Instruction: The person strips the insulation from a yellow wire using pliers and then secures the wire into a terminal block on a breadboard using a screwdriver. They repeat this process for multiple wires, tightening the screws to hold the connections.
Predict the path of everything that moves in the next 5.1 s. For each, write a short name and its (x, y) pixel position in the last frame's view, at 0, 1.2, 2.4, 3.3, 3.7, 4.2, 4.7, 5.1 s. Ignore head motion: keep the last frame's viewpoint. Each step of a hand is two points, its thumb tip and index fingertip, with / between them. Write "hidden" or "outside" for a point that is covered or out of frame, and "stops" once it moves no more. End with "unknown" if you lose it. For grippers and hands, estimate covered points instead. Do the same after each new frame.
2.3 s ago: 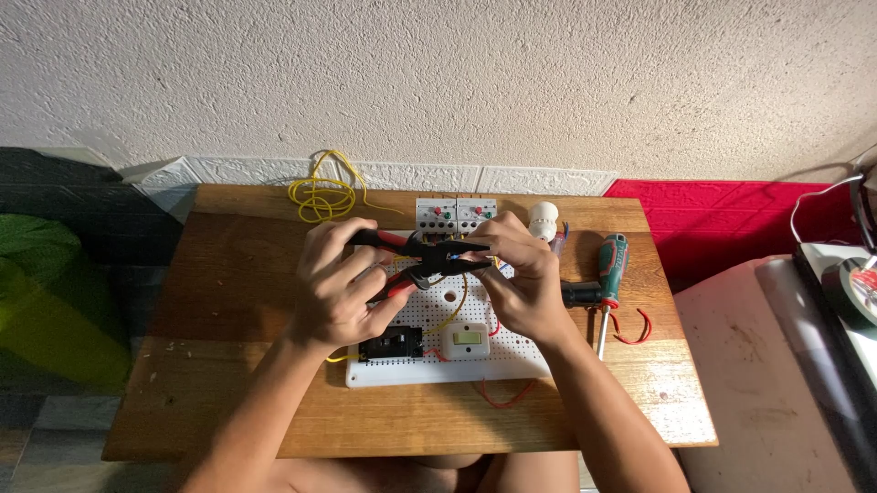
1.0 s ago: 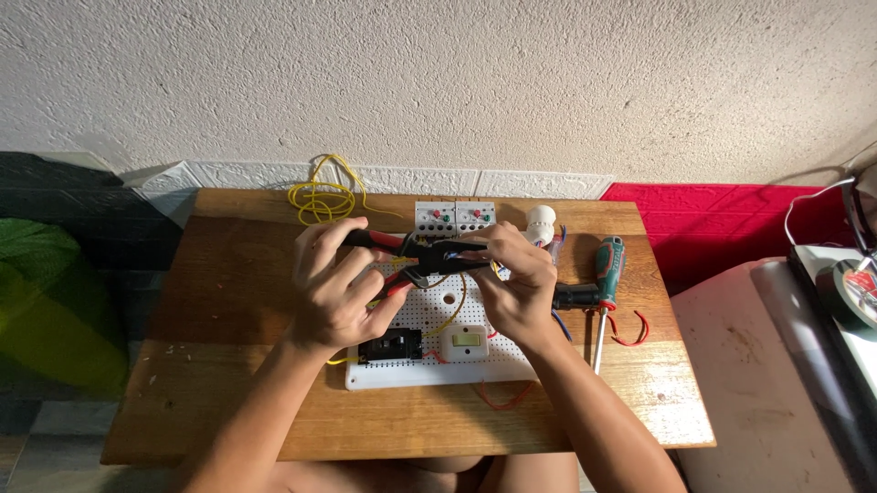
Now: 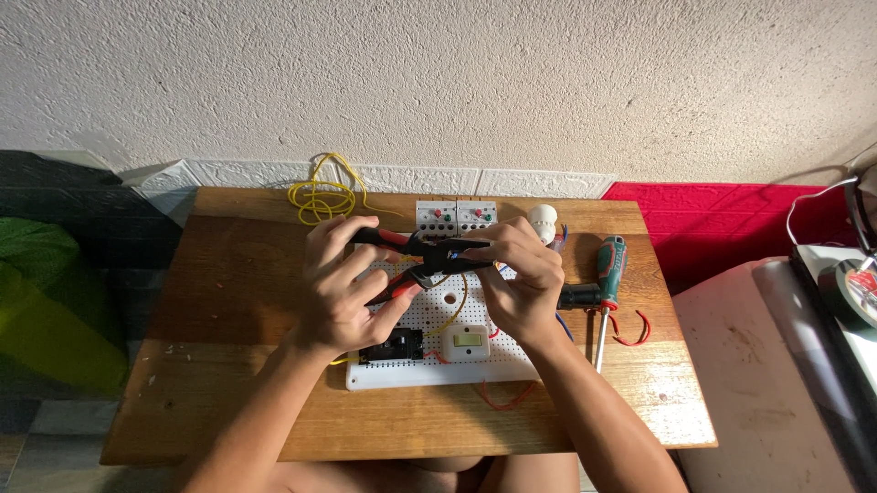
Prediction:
cut length of yellow wire: (338, 362) (336, 361) (290, 346) (409, 259) (341, 361) (340, 359) (335, 362) (333, 361)
right hand: (460, 251)/(459, 264) (464, 270)/(461, 281) (462, 247)/(452, 263) (470, 247)/(464, 256) (462, 252)/(458, 260) (466, 250)/(463, 269) (476, 255)/(466, 276) (483, 256)/(489, 290)

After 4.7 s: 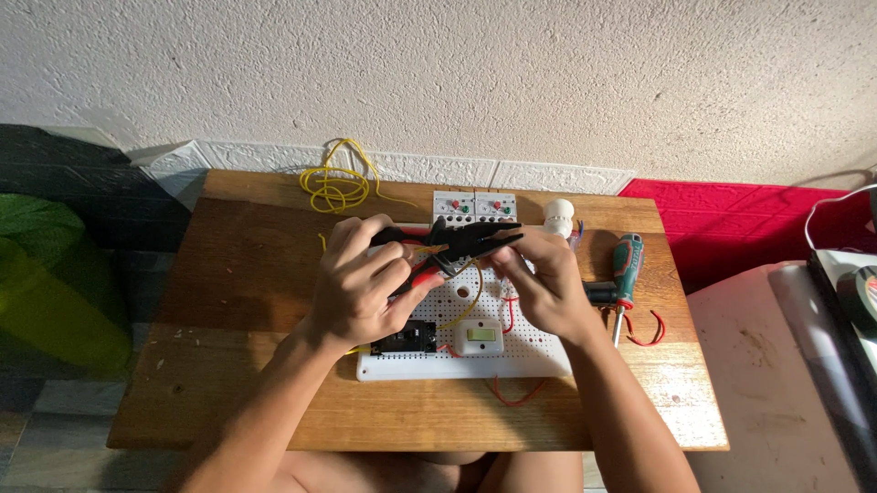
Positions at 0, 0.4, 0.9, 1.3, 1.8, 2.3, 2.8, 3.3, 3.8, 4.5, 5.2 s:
red and black pliers: (454, 245) (456, 244) (451, 235) (452, 232) (436, 222) (454, 238) (456, 248) (456, 247) (455, 248) (450, 248) (454, 241)
cut length of yellow wire: (351, 353) (348, 352) (286, 342) (297, 334) (302, 336) (425, 249) (424, 252) (420, 251) (358, 352) (353, 351) (429, 248)
short blue wire: hidden hidden hidden hidden (492, 222) (490, 236) (487, 241) (484, 247) (484, 246) hidden hidden
left hand: (438, 275)/(406, 281) (437, 272)/(410, 278) (432, 260)/(404, 273) (438, 261)/(404, 274) (429, 250)/(395, 270) (441, 270)/(410, 281) (439, 277)/(403, 286) (438, 275)/(403, 282) (436, 274)/(407, 283) (433, 274)/(399, 282) (431, 268)/(405, 279)
right hand: (499, 249)/(487, 270) (504, 251)/(509, 285) (490, 239)/(471, 265) (496, 240)/(473, 253) (491, 227)/(471, 236) (491, 233)/(477, 237) (488, 243)/(477, 258) (485, 246)/(479, 264) (489, 242)/(479, 266) (495, 257)/(469, 265) (493, 245)/(482, 270)

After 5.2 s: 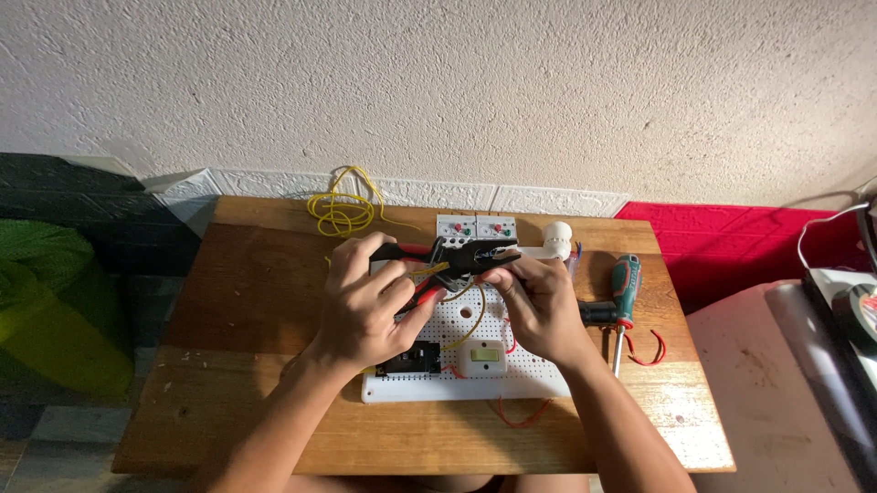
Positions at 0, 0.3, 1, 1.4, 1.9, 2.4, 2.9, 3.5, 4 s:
cut length of yellow wire: (430, 270) (356, 374) (372, 371) (371, 370) (371, 372) (371, 373) (366, 372) stops
left hand: (433, 289)/(408, 300) (441, 298)/(417, 309) (439, 302)/(409, 313) (440, 301)/(412, 313) (448, 303)/(418, 312) (443, 300)/(415, 310) stops

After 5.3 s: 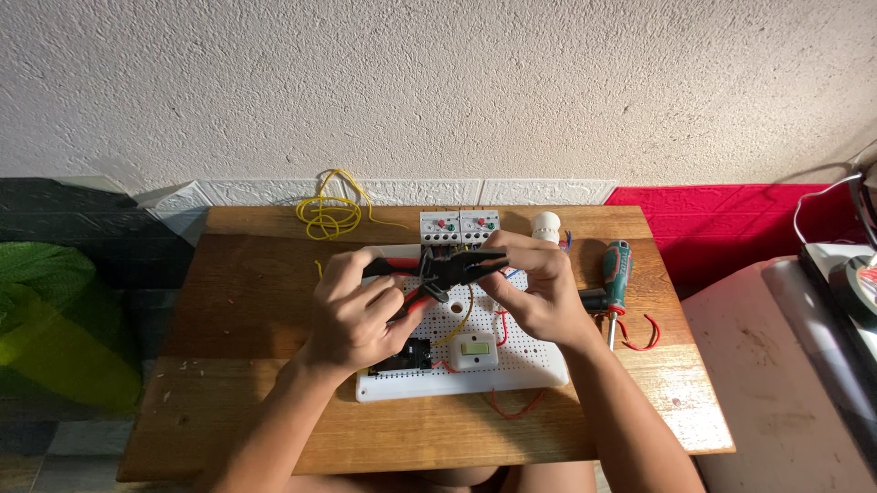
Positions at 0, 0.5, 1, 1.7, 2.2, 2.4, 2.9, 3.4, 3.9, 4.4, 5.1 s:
cut length of yellow wire: (319, 270) (291, 362) (317, 265) (323, 266) (324, 267) (325, 267) (330, 267) (403, 278) (366, 273) (325, 267) (291, 364)

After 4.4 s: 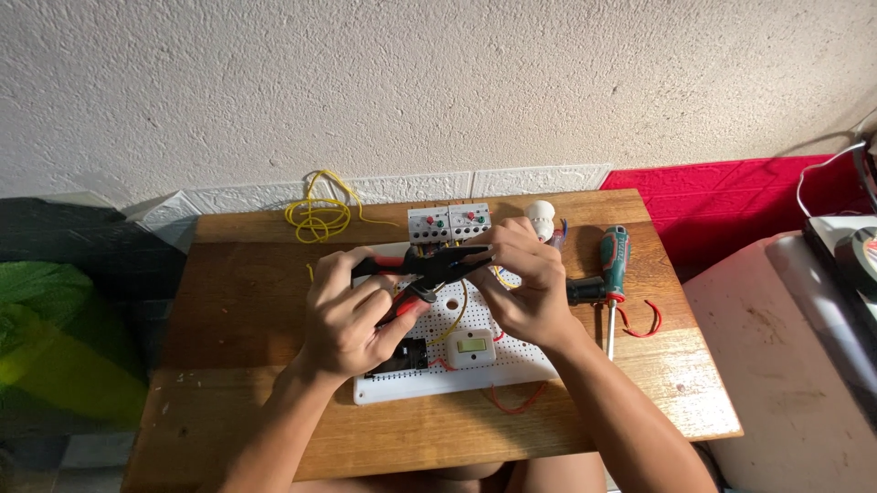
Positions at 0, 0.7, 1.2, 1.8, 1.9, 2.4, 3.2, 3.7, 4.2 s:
cut length of yellow wire: (310, 273) (279, 373) (282, 373) (292, 365) (294, 363) (380, 278) (354, 376) stops
short blue wire: hidden hidden hidden hidden hidden (452, 261) (478, 266) (497, 270) (463, 265)
left hand: (423, 301)/(390, 316) (419, 293)/(394, 305) (419, 288)/(396, 298) (421, 285)/(397, 306) (420, 285)/(396, 306) (415, 296)/(391, 313) stops
right hand: (458, 262)/(455, 268) (463, 269)/(461, 293) (460, 260)/(461, 295) (463, 261)/(447, 282) (466, 259)/(449, 279) (458, 267)/(449, 280) (471, 270)/(453, 279) (455, 265)/(466, 272) (460, 262)/(457, 270)

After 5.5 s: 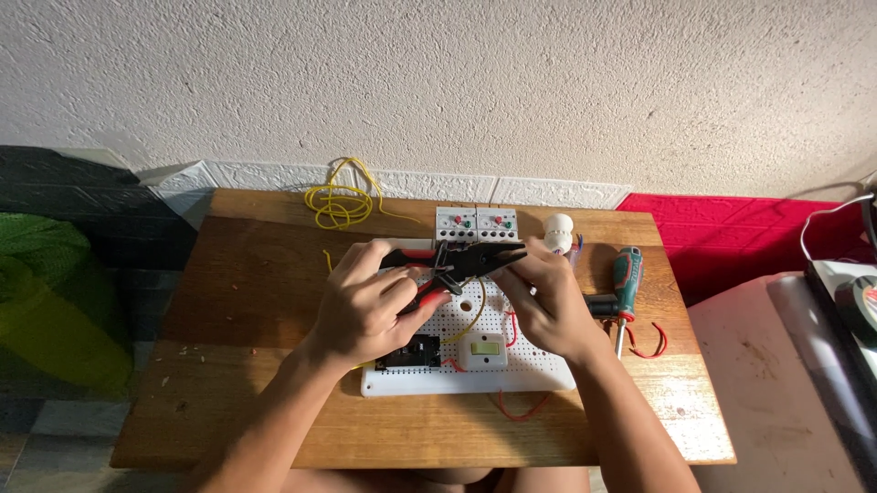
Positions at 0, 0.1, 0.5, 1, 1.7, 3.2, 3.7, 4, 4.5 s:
red and black pliers: (459, 264) (458, 263) (458, 262) (456, 253) (458, 245) (463, 274) stops
cut length of yellow wire: (367, 364) (367, 365) (366, 366) (304, 348) (309, 347) (367, 365) stops
right hand: (489, 261)/(484, 287) (486, 265)/(490, 293) (499, 267)/(500, 297) (497, 259)/(479, 283) (497, 254)/(472, 267) (514, 261)/(491, 264) (512, 262)/(493, 259) (507, 267)/(492, 259) (509, 275)/(489, 269)

